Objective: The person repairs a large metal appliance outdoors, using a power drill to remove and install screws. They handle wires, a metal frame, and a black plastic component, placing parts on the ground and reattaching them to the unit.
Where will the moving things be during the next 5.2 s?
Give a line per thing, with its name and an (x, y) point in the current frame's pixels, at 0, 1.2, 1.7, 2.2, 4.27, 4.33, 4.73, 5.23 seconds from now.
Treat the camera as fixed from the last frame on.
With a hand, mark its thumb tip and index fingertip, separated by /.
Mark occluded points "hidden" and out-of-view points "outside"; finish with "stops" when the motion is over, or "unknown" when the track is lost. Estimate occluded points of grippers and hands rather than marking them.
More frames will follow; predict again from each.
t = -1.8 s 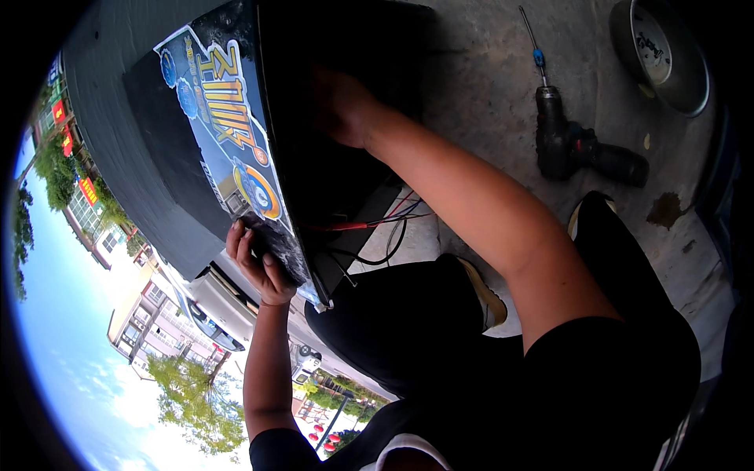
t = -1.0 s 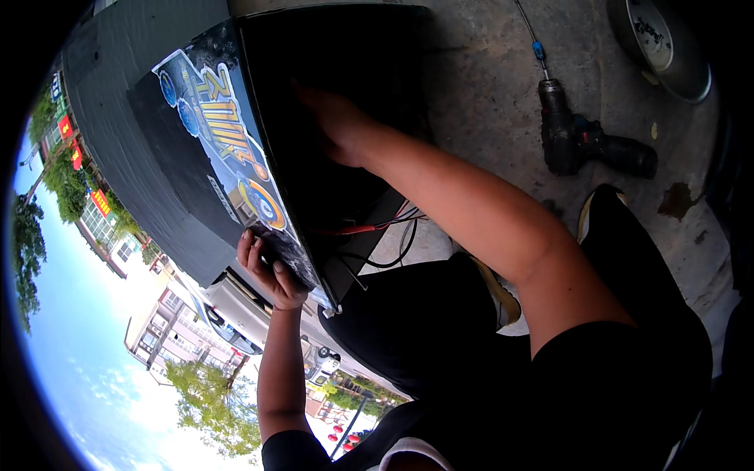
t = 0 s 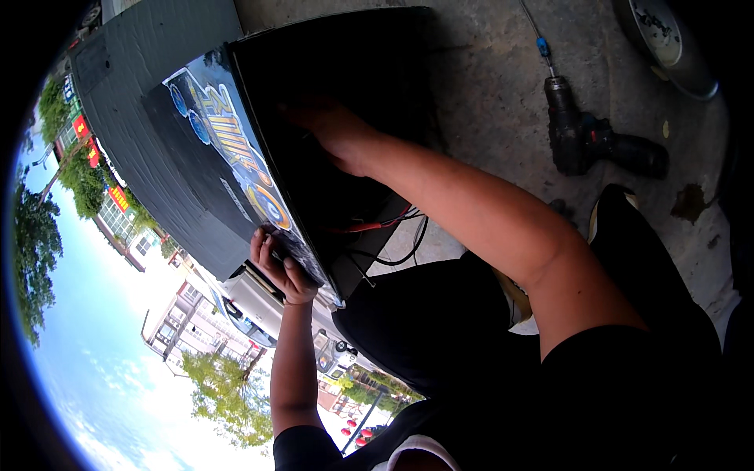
left hand: (286, 262)/(268, 236) (285, 261)/(266, 234) (283, 260)/(265, 233) (285, 260)/(268, 239) (289, 277)/(269, 263) (271, 264)/(249, 249) (277, 262)/(260, 247) (251, 289)/(231, 275)

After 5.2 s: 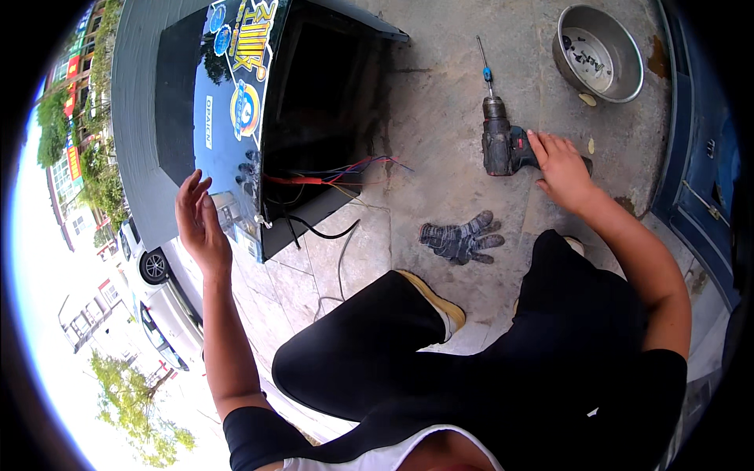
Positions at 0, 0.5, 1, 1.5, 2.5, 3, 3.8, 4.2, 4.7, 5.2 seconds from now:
cordless power drill: (504, 145) (513, 154) (549, 170) (572, 162) (547, 138) stops
left hand: (206, 197)/(196, 174) (462, 214)/(468, 192) (503, 128)/(505, 129) (530, 113)/(523, 95) (406, 26)/outside (250, 77)/(235, 55) (306, 79)/(250, 36) (288, 90)/(243, 41) (286, 92)/(242, 38) (295, 99)/(249, 42)
right hand: (545, 165)/(532, 131) (551, 182)/(534, 133) (533, 204)/(531, 182) (548, 185)/(548, 175) (532, 161)/(533, 150) (618, 257)/(582, 134) (468, 404)/(474, 379) (473, 437)/(481, 414) (454, 434)/(462, 412) (526, 405)/(530, 381)

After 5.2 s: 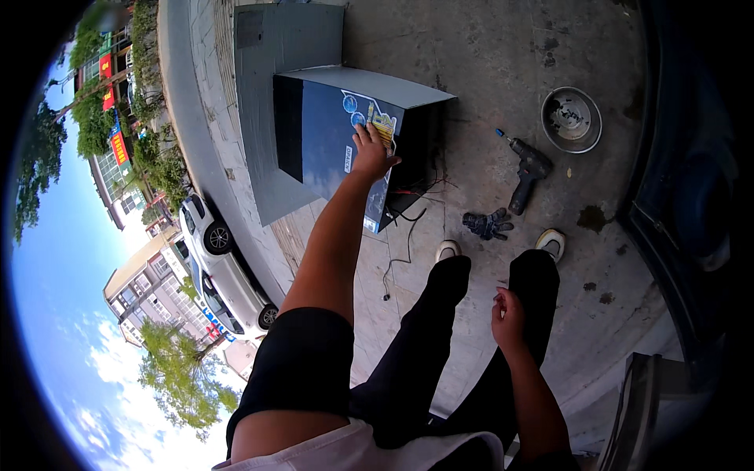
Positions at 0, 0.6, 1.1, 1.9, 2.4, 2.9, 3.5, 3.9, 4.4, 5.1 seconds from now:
range hood casing with black glass front: (324, 135) (324, 135) (324, 135) (324, 135) (324, 135) (333, 136) (308, 142) (310, 143) (307, 142) (310, 137)
left hand: (398, 160)/(367, 125) (394, 156)/(382, 131) (363, 157)/(361, 152) (394, 135)/(418, 147) (393, 137)/(420, 140) (403, 160)/(425, 146) (407, 163)/(417, 148) (412, 162)/(425, 147) (406, 162)/(419, 147) (417, 162)/(430, 147)
right hand: (498, 304)/(499, 291) (603, 245)/(603, 217) unknown

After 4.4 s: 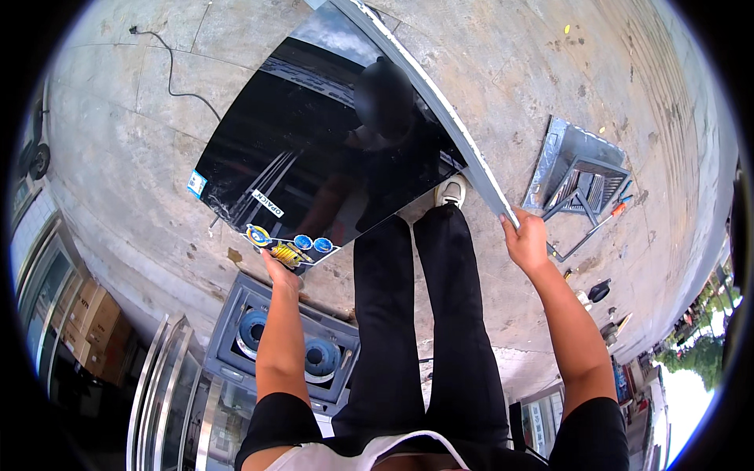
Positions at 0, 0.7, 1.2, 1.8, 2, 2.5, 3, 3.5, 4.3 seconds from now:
range hood casing with black glass front: (330, 135) (337, 137) (337, 145) (448, 153) (443, 151) (360, 138) (346, 138) (337, 140) (366, 124)
left hand: (264, 248)/(278, 238) (264, 246)/(278, 237) (257, 247)/(257, 247) (313, 218)/(296, 201) (322, 216)/(295, 199) (326, 221)/(300, 199) (330, 227)/(303, 202) (332, 230)/(304, 202) (316, 224)/(299, 199)
right hand: (505, 219)/(506, 210) (515, 215)/(514, 204) (509, 219)/(507, 203) (505, 231)/(506, 218) (511, 226)/(509, 214) (510, 228)/(506, 216) (507, 226)/(503, 216) (511, 221)/(509, 207) (535, 270)/(556, 250)

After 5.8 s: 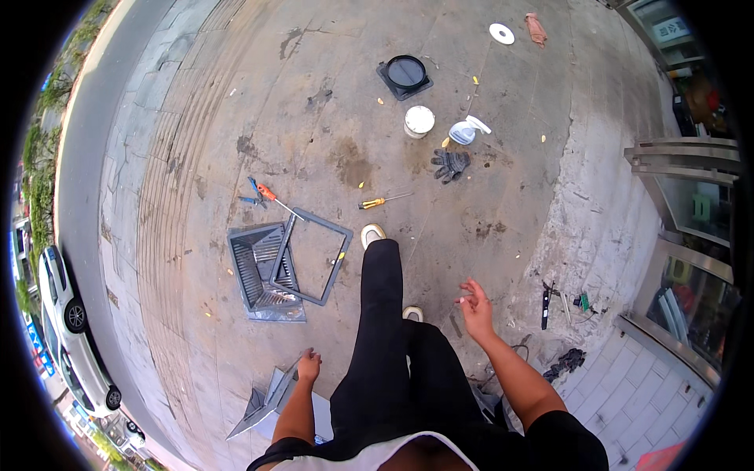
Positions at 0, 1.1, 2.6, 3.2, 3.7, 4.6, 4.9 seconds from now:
black plastic vent flange: (404, 75) (404, 77) (457, 64) (471, 67) (467, 73) (451, 64) (451, 117)
white tape roll: (502, 33) (502, 33) (502, 33) (502, 33) (502, 33) (476, 47) (488, 47)
left hand: (319, 354)/(314, 348) (395, 87)/(385, 90) (440, 63)/(437, 61) (430, 22)/(424, 24) (468, 18)/(475, 17) (474, 48)/(484, 50) (476, 20)/(485, 25)
right hand: (464, 301)/(470, 281) (407, 131)/(407, 134) (453, 77)/(448, 77) (461, 77)/(458, 78) (452, 81)/(450, 82) (433, 64)/(433, 64) (432, 111)/(430, 109)

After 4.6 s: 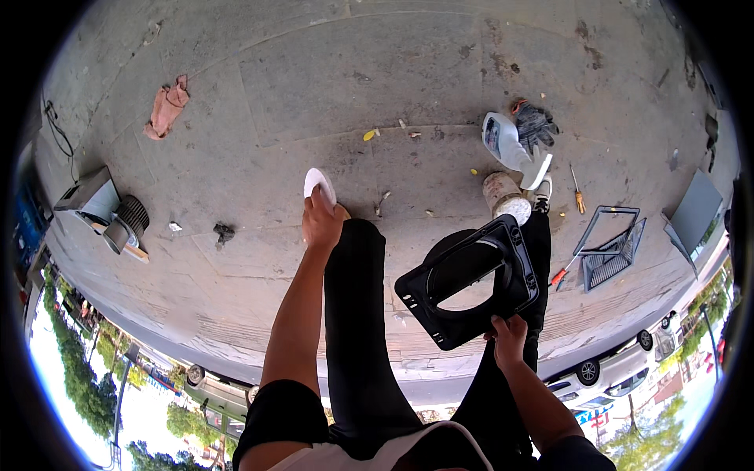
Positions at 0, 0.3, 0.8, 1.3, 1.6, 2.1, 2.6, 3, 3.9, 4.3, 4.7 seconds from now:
black plastic vent flange: (467, 283) (592, 303) (675, 344) (674, 362) (715, 339) (723, 330) hidden (734, 286) (711, 340) (674, 355) (683, 357)
white tape roll: (319, 188) (351, 224) (488, 371) (698, 249) hidden hidden hidden hidden (561, 390) (573, 419) (566, 419)
left hand: (337, 205)/(319, 183) (342, 299)/(327, 273) (529, 409)/(523, 385) (714, 289)/(715, 248) unknown
right hand: (495, 318)/(494, 317) (598, 345)/(595, 346) (659, 370)/(656, 374) (657, 386)/(653, 390) (703, 361)/(700, 365) (716, 349)/(713, 352) unknown

